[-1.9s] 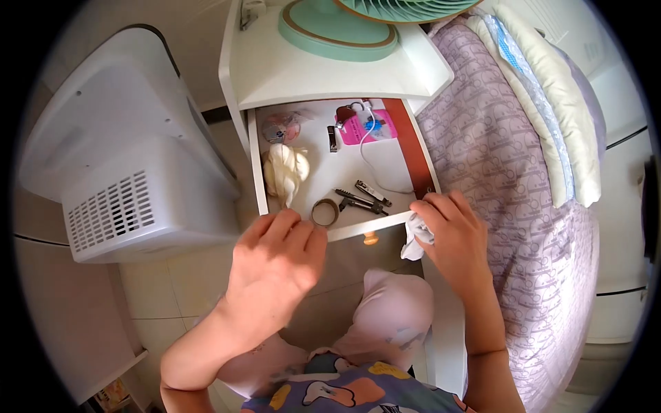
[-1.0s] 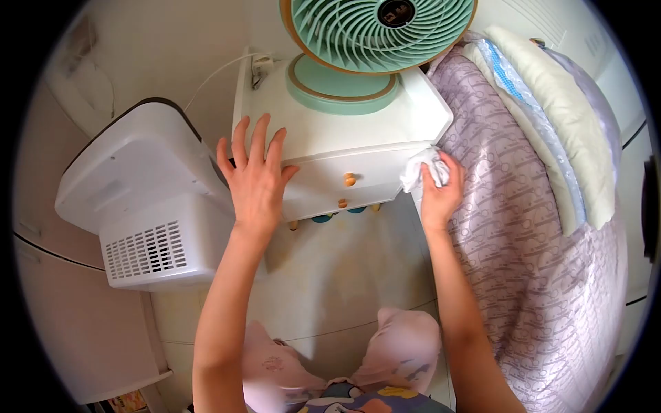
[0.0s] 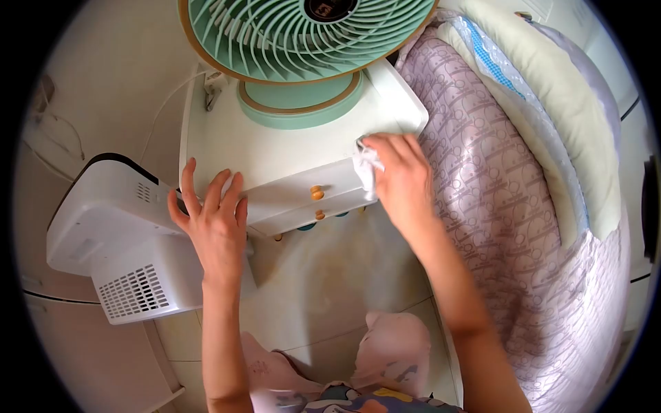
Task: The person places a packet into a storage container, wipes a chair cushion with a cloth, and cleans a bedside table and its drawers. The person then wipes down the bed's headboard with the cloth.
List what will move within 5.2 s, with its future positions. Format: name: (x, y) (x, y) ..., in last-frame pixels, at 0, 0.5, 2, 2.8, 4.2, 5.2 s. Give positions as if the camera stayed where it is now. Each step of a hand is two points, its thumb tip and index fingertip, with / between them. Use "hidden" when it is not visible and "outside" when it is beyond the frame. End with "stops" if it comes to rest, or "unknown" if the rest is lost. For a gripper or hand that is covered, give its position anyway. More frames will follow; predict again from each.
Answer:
white cleaning cloth: (366, 166) (369, 118) (285, 121) (210, 119) (434, 269) outside
left hand: (239, 203)/(238, 179) (240, 239)/(237, 217) (228, 240)/(216, 222) (229, 244)/(222, 225) outside/(355, 400) outside/(216, 1)
right hand: (380, 161)/(371, 140) (379, 113)/(375, 105) (297, 106)/(280, 91) (224, 125)/(210, 112) (439, 258)/(424, 246) outside

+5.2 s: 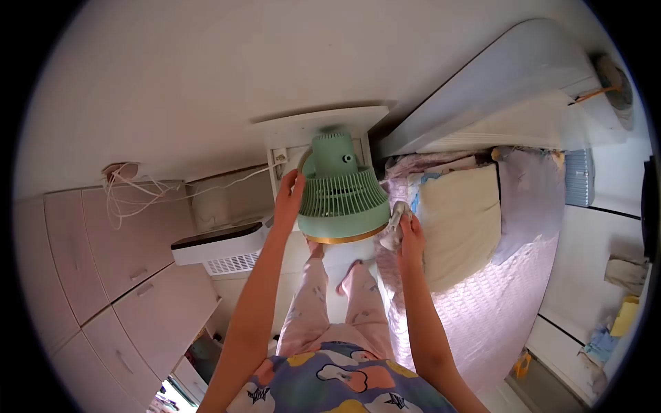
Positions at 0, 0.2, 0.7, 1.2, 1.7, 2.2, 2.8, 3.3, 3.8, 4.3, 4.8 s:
white cleaning cloth: (395, 225) (391, 223) (391, 169) (305, 116) (269, 173) (581, 47) (544, 42) (447, 93) (524, 109) (579, 133) (616, 120)
left hand: (299, 180)/(297, 175) (308, 165)/(317, 173) (292, 172)/(281, 165) (261, 159)/(246, 136) (260, 186)/(255, 172) (552, 104)/(584, 71) (474, 126)/(498, 87) (379, 177)/(395, 148) (496, 157)/(521, 140) unknown
right hand: (403, 217)/(400, 211) (396, 216)/(391, 213) (397, 170)/(402, 160) (313, 133)/(304, 117) (281, 183)/(275, 167) (585, 75)/(591, 58) (553, 71)/(553, 49) (441, 122)/(436, 111) (526, 122)/(533, 111) (578, 121)/(585, 117) (615, 125)/(623, 123)

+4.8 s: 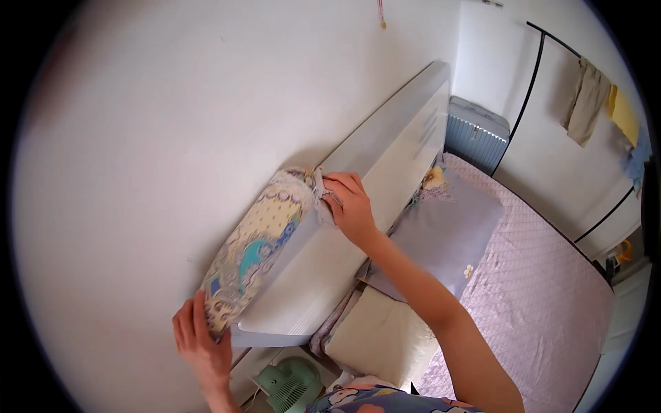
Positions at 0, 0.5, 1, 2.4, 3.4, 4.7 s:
white cleaning cloth: (323, 196) (387, 115) (377, 127) (301, 270) (365, 245) (385, 393)
left hand: (223, 327)/(201, 293) (240, 291)/(230, 245) (241, 279)/(233, 233) (315, 332)/(320, 322) (284, 302)/(294, 297) (384, 397)/(388, 382)
right hand: (335, 193)/(331, 180) (394, 114)/(388, 105) (384, 120)/(376, 114) (306, 275)/(303, 261) (368, 243)/(374, 237) (390, 389)/(391, 382)

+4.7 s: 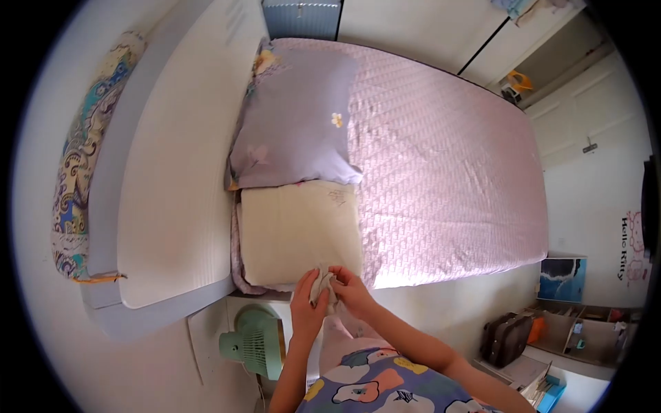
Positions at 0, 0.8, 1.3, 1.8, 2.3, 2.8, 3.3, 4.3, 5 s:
white cleaning cloth: (323, 287) (283, 89) (154, 26) (171, 5) (170, 7) (171, 5) outside outside outside
left hand: (323, 291)/(314, 271) (181, 94)/(177, 70) (160, 100)/(167, 71) (162, 93)/(165, 75) (170, 37)/(159, 24) (177, 39)/(161, 26) outside outside outside
right hand: (327, 280)/(323, 271) (283, 90)/(283, 73) (172, 19)/(160, 18) (187, 3)/(174, 3) (183, 5)/(172, 5) (180, 9)/(173, 7) outside outside outside

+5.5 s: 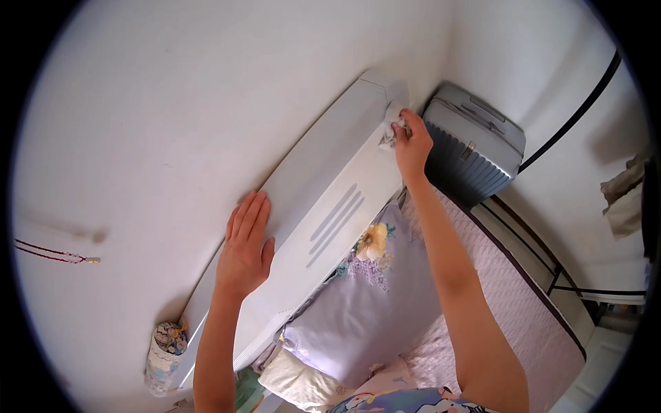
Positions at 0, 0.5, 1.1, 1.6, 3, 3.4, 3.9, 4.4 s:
white cleaning cloth: (391, 126) (398, 145) (327, 193) (372, 177) (400, 190) (367, 217) (363, 212) (355, 209)
left hand: (264, 240)/(266, 200) (262, 239)/(266, 199) (263, 238)/(265, 201) (264, 236)/(267, 199) (314, 219)/(299, 167) (307, 215)/(306, 168) (303, 215)/(306, 169) (303, 209)/(307, 170)
right hand: (395, 126)/(401, 114) (400, 140)/(408, 133) (336, 209)/(326, 195) (365, 187)/(378, 167) (401, 191)/(399, 191) (369, 219)/(371, 211) (359, 214)/(367, 205) (352, 213)/(360, 202)

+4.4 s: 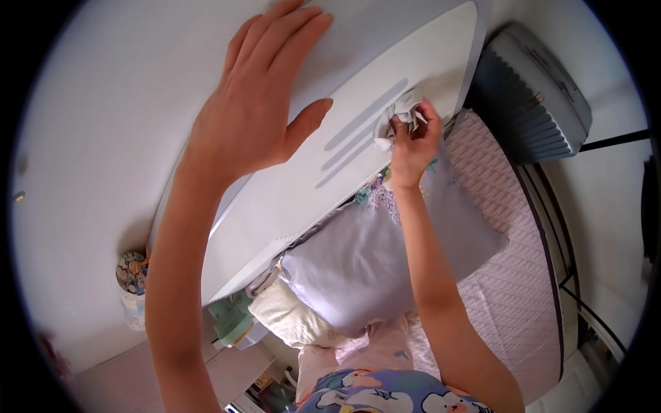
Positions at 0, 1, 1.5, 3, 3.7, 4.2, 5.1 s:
white cleaning cloth: (399, 119) (303, 64) (184, 280) (205, 270) (166, 330) (138, 317) outside
left hand: (318, 89)/(334, 15) (245, 274)/(241, 267) (169, 293)/(166, 277) (201, 342)/(194, 339) (173, 336)/(168, 329) (145, 321)/(137, 318) outside/(297, 408)
right hand: (393, 124)/(407, 110) (322, 68)/(302, 26) (200, 281)/(187, 260) (209, 272)/(202, 270) (177, 336)/(169, 336) (203, 358)/(201, 354) (300, 410)/(299, 400)

